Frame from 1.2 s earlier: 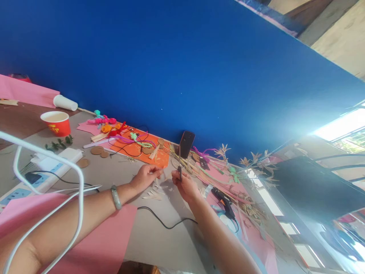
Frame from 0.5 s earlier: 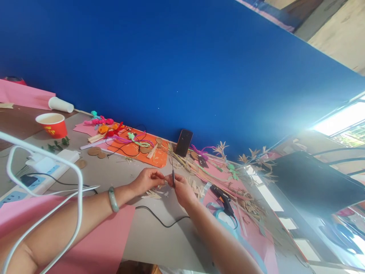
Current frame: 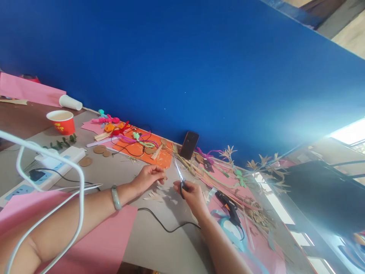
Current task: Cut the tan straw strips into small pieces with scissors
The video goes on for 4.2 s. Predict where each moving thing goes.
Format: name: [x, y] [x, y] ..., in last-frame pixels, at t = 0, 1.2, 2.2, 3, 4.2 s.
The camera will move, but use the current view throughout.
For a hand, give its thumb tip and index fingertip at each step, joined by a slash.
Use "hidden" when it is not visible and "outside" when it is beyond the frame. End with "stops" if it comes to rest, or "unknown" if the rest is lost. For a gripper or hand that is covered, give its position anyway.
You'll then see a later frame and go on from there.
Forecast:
black-handled scissors: [181, 180] [175, 190] stops
short tan straw strip: [165, 172] [172, 182] [167, 172] [166, 173] [164, 170]
left hand: [166, 174]/[165, 175] [171, 182]/[171, 186] [167, 175]/[167, 178] [167, 177]/[166, 180] [162, 167]/[160, 169]
right hand: [175, 185]/[174, 185] [174, 195]/[175, 197] [174, 198]/[180, 200] [170, 199]/[180, 200] [172, 196]/[179, 201]

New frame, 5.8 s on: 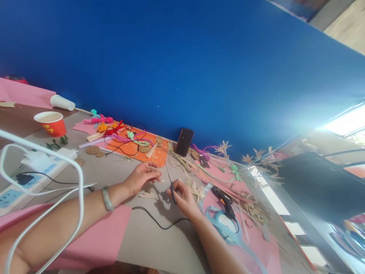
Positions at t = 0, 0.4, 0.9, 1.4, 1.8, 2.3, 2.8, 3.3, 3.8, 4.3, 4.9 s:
black-handled scissors: [172, 185] [167, 186] [165, 186] [169, 184] [167, 184] [171, 182] [189, 169] [181, 166] [173, 162] [167, 164] [171, 162]
left hand: [160, 172]/[158, 169] [160, 173]/[157, 172] [159, 174]/[157, 174] [157, 168]/[155, 170] [154, 164]/[152, 166] [154, 165]/[152, 167] [156, 190]/[159, 193] [155, 186]/[159, 187] [153, 182]/[163, 174] [156, 183]/[164, 184] [154, 182]/[163, 177]
right hand: [167, 189]/[175, 193] [165, 191]/[174, 193] [163, 193]/[173, 195] [166, 191]/[174, 193] [165, 192]/[174, 192] [169, 187]/[178, 190] [190, 175]/[194, 176] [181, 171]/[184, 171] [172, 169]/[175, 170] stops

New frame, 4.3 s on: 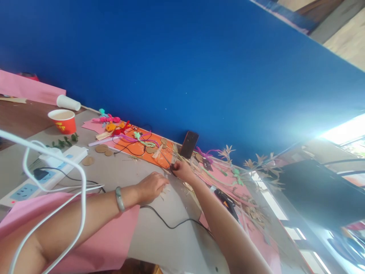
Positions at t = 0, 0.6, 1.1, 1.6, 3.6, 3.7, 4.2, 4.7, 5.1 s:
black-handled scissors: [173, 165] [177, 164] [178, 170] [178, 176] [197, 182] [201, 183] [210, 186] [199, 180] [196, 190]
left hand: [163, 184]/[171, 185] [161, 183]/[170, 178] [159, 180]/[169, 176] [159, 181]/[167, 183] unknown

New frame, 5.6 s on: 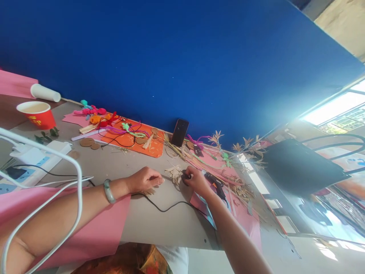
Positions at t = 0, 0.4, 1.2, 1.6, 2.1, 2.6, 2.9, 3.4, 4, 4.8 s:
black-handled scissors: [185, 175] [168, 172] [170, 170] [171, 175] [168, 177] [169, 178] [170, 178] [172, 173] [184, 160] [161, 169]
short tan straw strip: [162, 180] [164, 174] [161, 171] [157, 161] [158, 162] [158, 161] [157, 163] [157, 170] [158, 177] [153, 163]
left hand: [164, 181]/[160, 186] [165, 178]/[163, 179] [161, 170]/[160, 173] [159, 164]/[159, 169] [160, 167]/[161, 169] [160, 167]/[161, 170] [159, 167]/[160, 170] [156, 168]/[157, 170] [157, 172]/[157, 174] [152, 163]/[152, 167]
right hand: [185, 178]/[188, 178] [163, 181]/[171, 179] [163, 175]/[171, 178] [169, 184]/[177, 181] [166, 187]/[176, 184] [166, 186]/[178, 185] [167, 186]/[179, 184] [169, 178]/[178, 180] [180, 161]/[183, 166] [160, 173]/[158, 167]

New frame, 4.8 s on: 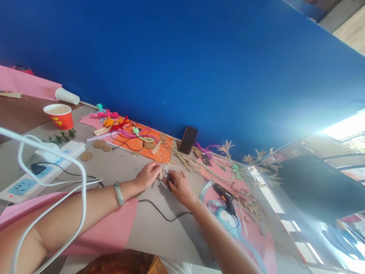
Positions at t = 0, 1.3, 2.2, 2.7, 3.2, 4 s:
black-handled scissors: [168, 176] [166, 203] [164, 209] [161, 210] [158, 218] [142, 218]
left hand: [160, 169]/[159, 173] [168, 174]/[166, 179] [167, 174]/[168, 181] [164, 170]/[162, 176] [164, 169]/[163, 174] [162, 140]/[160, 143]
right hand: [167, 180]/[166, 174] [163, 211]/[157, 193] [162, 218]/[158, 201] [160, 219]/[158, 198] [159, 227]/[156, 212] [137, 228]/[130, 203]

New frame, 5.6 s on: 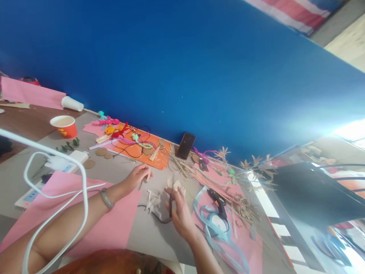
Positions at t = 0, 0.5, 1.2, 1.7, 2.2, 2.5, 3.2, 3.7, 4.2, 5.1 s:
black-handled scissors: [171, 200] [189, 208] [178, 184] [179, 203] [179, 201] [172, 192] [171, 184] [168, 189] [165, 193] [164, 195]
short tan straw strip: hidden hidden [152, 199] [151, 209] [154, 190] [155, 186] [160, 186] [151, 174] stops
left hand: [150, 171]/[150, 175] [157, 199]/[158, 203] [156, 192]/[158, 195] [157, 202]/[155, 207] [158, 184]/[156, 187] [157, 183]/[155, 183] [157, 184]/[156, 185] [154, 174]/[151, 174] stops
right hand: [168, 202]/[165, 192] [184, 211]/[183, 214] [172, 185]/[169, 182] [175, 206]/[170, 213] [175, 203]/[175, 204] [164, 195]/[167, 197] [162, 187]/[165, 192] [163, 191]/[172, 195] [161, 202]/[173, 204] [164, 202]/[173, 206]

